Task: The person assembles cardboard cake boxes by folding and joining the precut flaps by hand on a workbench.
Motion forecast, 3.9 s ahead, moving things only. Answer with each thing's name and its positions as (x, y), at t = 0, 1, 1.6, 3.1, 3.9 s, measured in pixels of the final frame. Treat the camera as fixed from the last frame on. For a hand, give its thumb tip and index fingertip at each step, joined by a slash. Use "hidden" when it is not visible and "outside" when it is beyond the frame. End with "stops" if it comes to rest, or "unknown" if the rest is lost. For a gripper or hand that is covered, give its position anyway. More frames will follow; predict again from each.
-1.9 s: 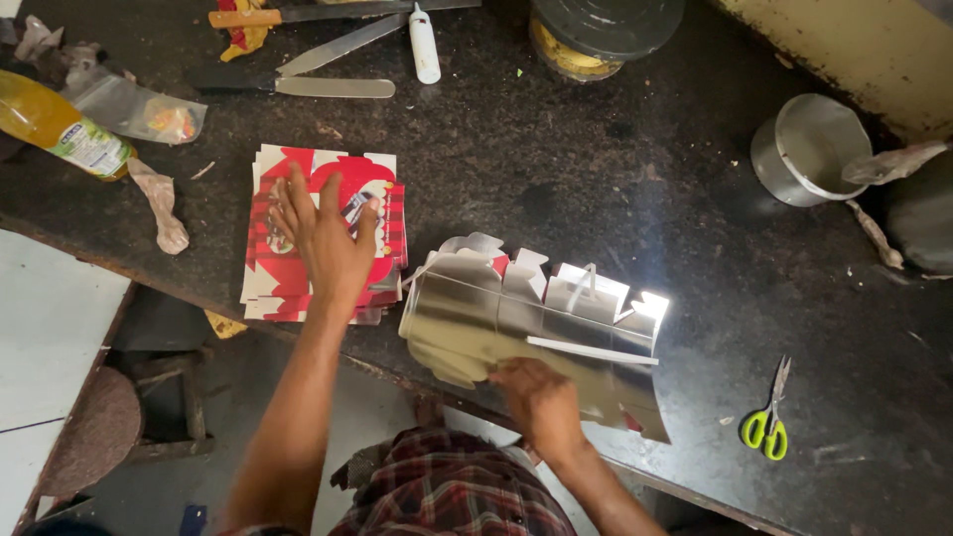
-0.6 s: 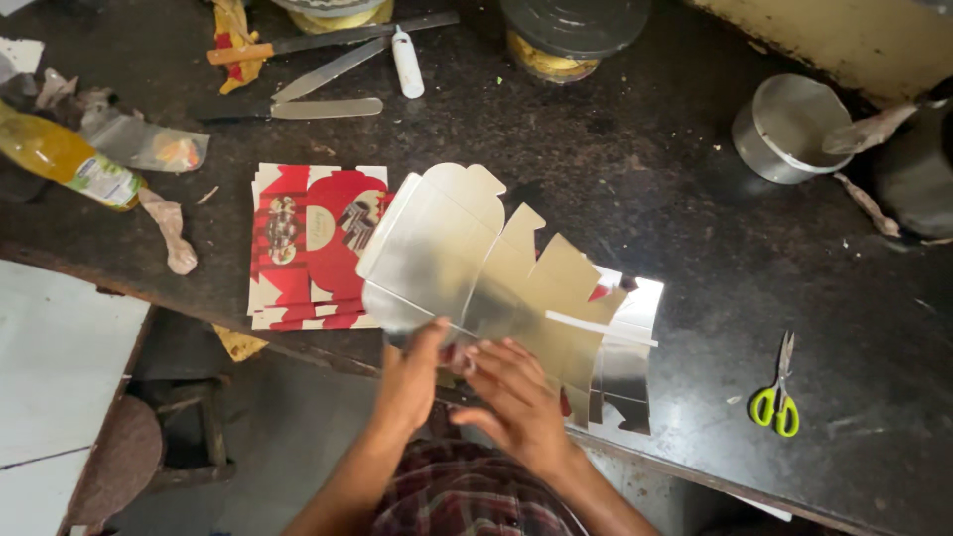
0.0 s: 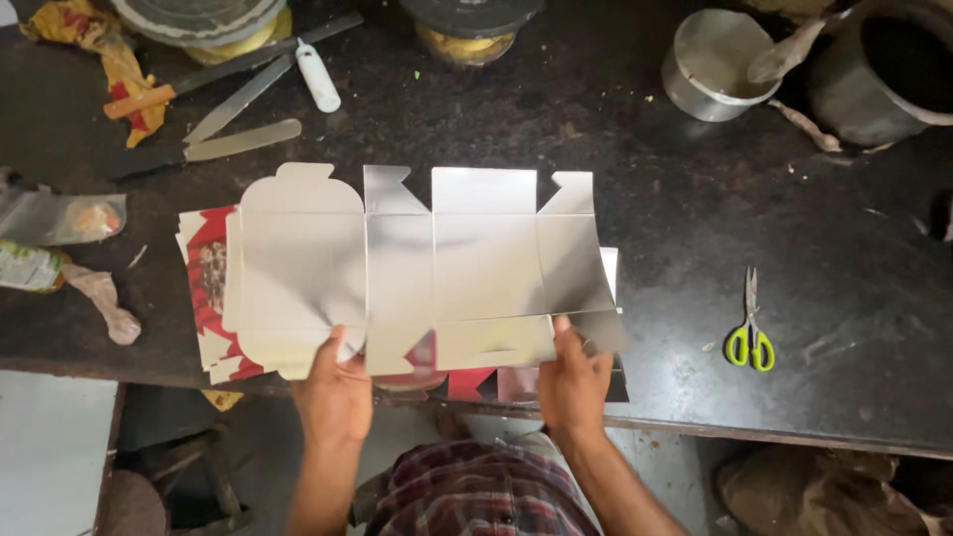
red and silver cardboard cake box blank: (424, 271) (403, 251) (444, 270) (561, 280) (482, 291)
left hand: (334, 336)/(321, 309) (331, 322)/(340, 296) (392, 350)/(403, 320) (401, 312)/(411, 287) (375, 295)/(422, 279)
right hand: (568, 327)/(566, 304) (566, 332)/(552, 296) (508, 311)/(506, 311) (519, 343)/(521, 317) (533, 319)/(536, 293)

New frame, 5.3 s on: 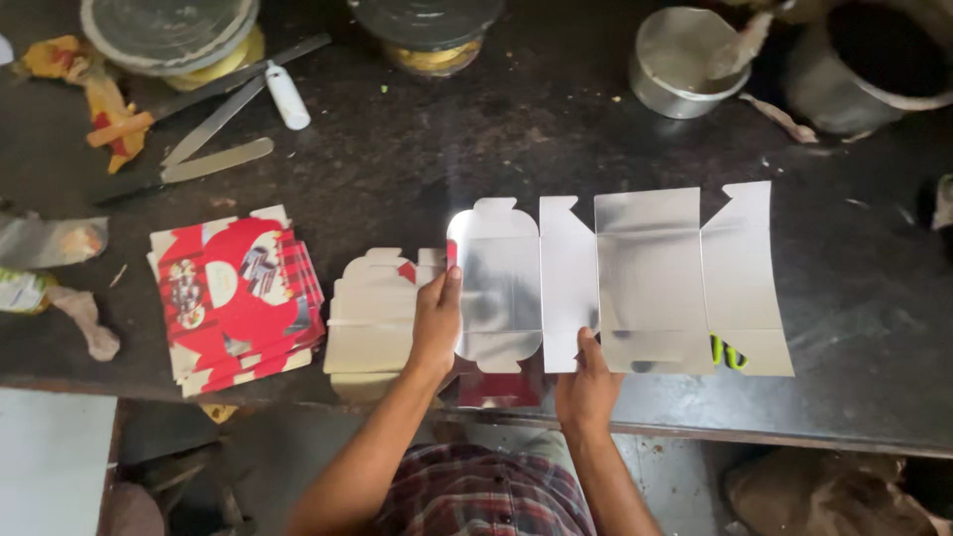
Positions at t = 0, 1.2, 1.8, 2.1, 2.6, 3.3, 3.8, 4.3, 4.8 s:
red and silver cardboard cake box blank: (610, 283) (790, 323) (797, 329) (769, 338) (800, 376) (743, 383) (698, 334) (682, 320) (668, 307)
left hand: (456, 271)/(474, 290) (663, 314)/(671, 314) (682, 345)/(681, 348) (654, 354)/(656, 351) (654, 354)/(661, 345) (602, 339)/(641, 324) (655, 341)/(658, 322) (666, 330)/(666, 316) (597, 323)/(662, 311)
right hand: (587, 336)/(597, 322) (715, 407)/(719, 379) (724, 385)/(725, 370) (719, 382)/(753, 330) (726, 339)/(736, 337) (760, 326)/(758, 319) (732, 287)/(737, 284) (704, 336)/(706, 301) (738, 323)/(725, 316)

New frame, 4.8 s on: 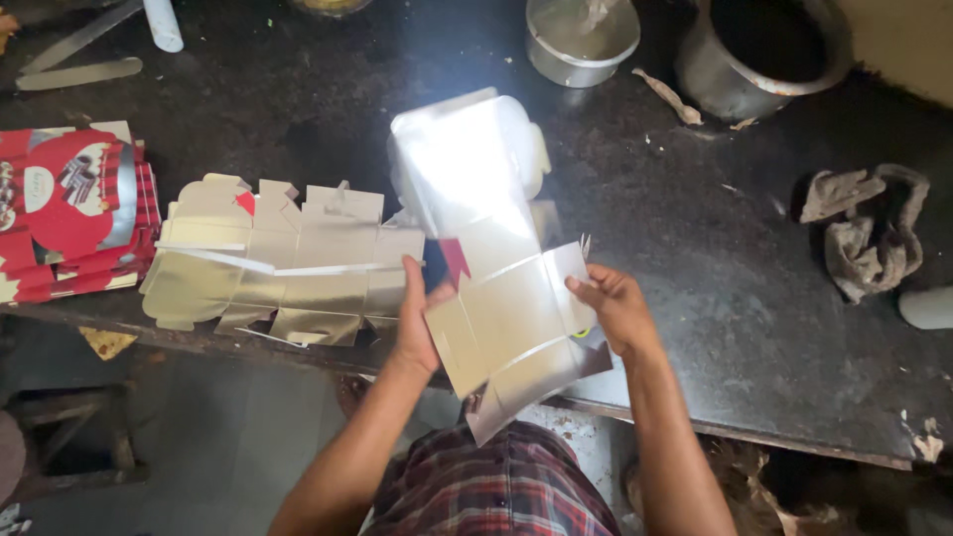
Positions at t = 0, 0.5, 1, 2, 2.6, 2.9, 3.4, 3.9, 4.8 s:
red and silver cardboard cake box blank: (494, 261) (519, 248) (491, 233) (477, 270) (507, 246) (515, 249) (520, 265) (540, 274) (559, 307)
left hand: (409, 267)/(483, 263) (455, 280)/(491, 270) (489, 295)/(497, 273) (452, 269)/(460, 258) (495, 302)/(502, 296) (509, 319)/(508, 292) (486, 308)/(504, 316) (466, 302)/(480, 299) (477, 372)/(500, 343)
right hand: (567, 284)/(560, 279) (574, 275)/(568, 272) (521, 300)/(540, 259) (579, 320)/(616, 292) (559, 342)/(561, 312) (537, 345)/(555, 304) (527, 383)/(548, 336) (556, 376)/(559, 365) (623, 357)/(619, 364)

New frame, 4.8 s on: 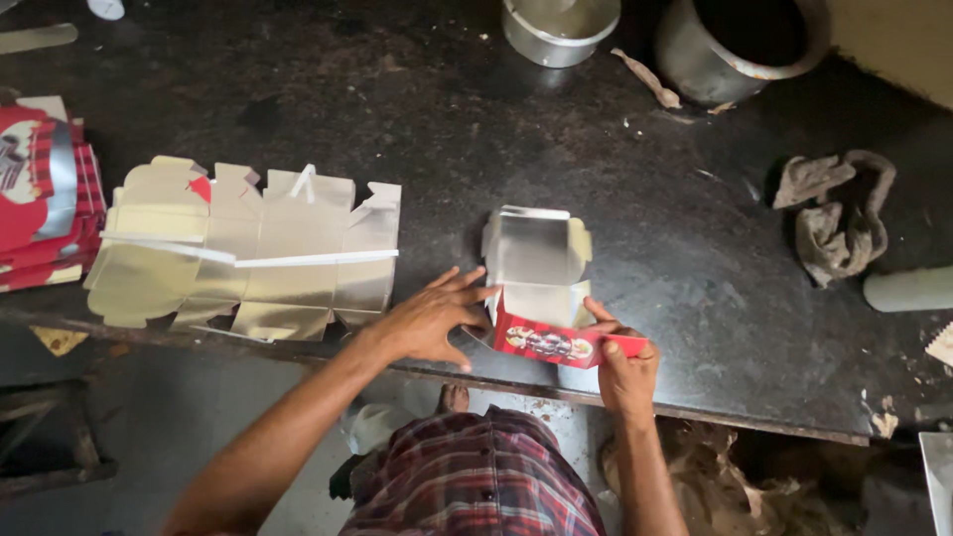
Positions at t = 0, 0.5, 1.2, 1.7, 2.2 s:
red and silver cardboard cake box blank: (543, 295) (552, 302) (550, 311) (549, 313) (583, 317)
left hand: (460, 361)/(483, 332) (486, 313)/(469, 308) (502, 299)/(477, 288) (537, 266)/(518, 250) (563, 327)/(562, 305)
right hand: (607, 346)/(603, 352) (588, 338)/(589, 316) (592, 323)/(602, 323) (587, 321)/(598, 317) (600, 333)/(598, 295)

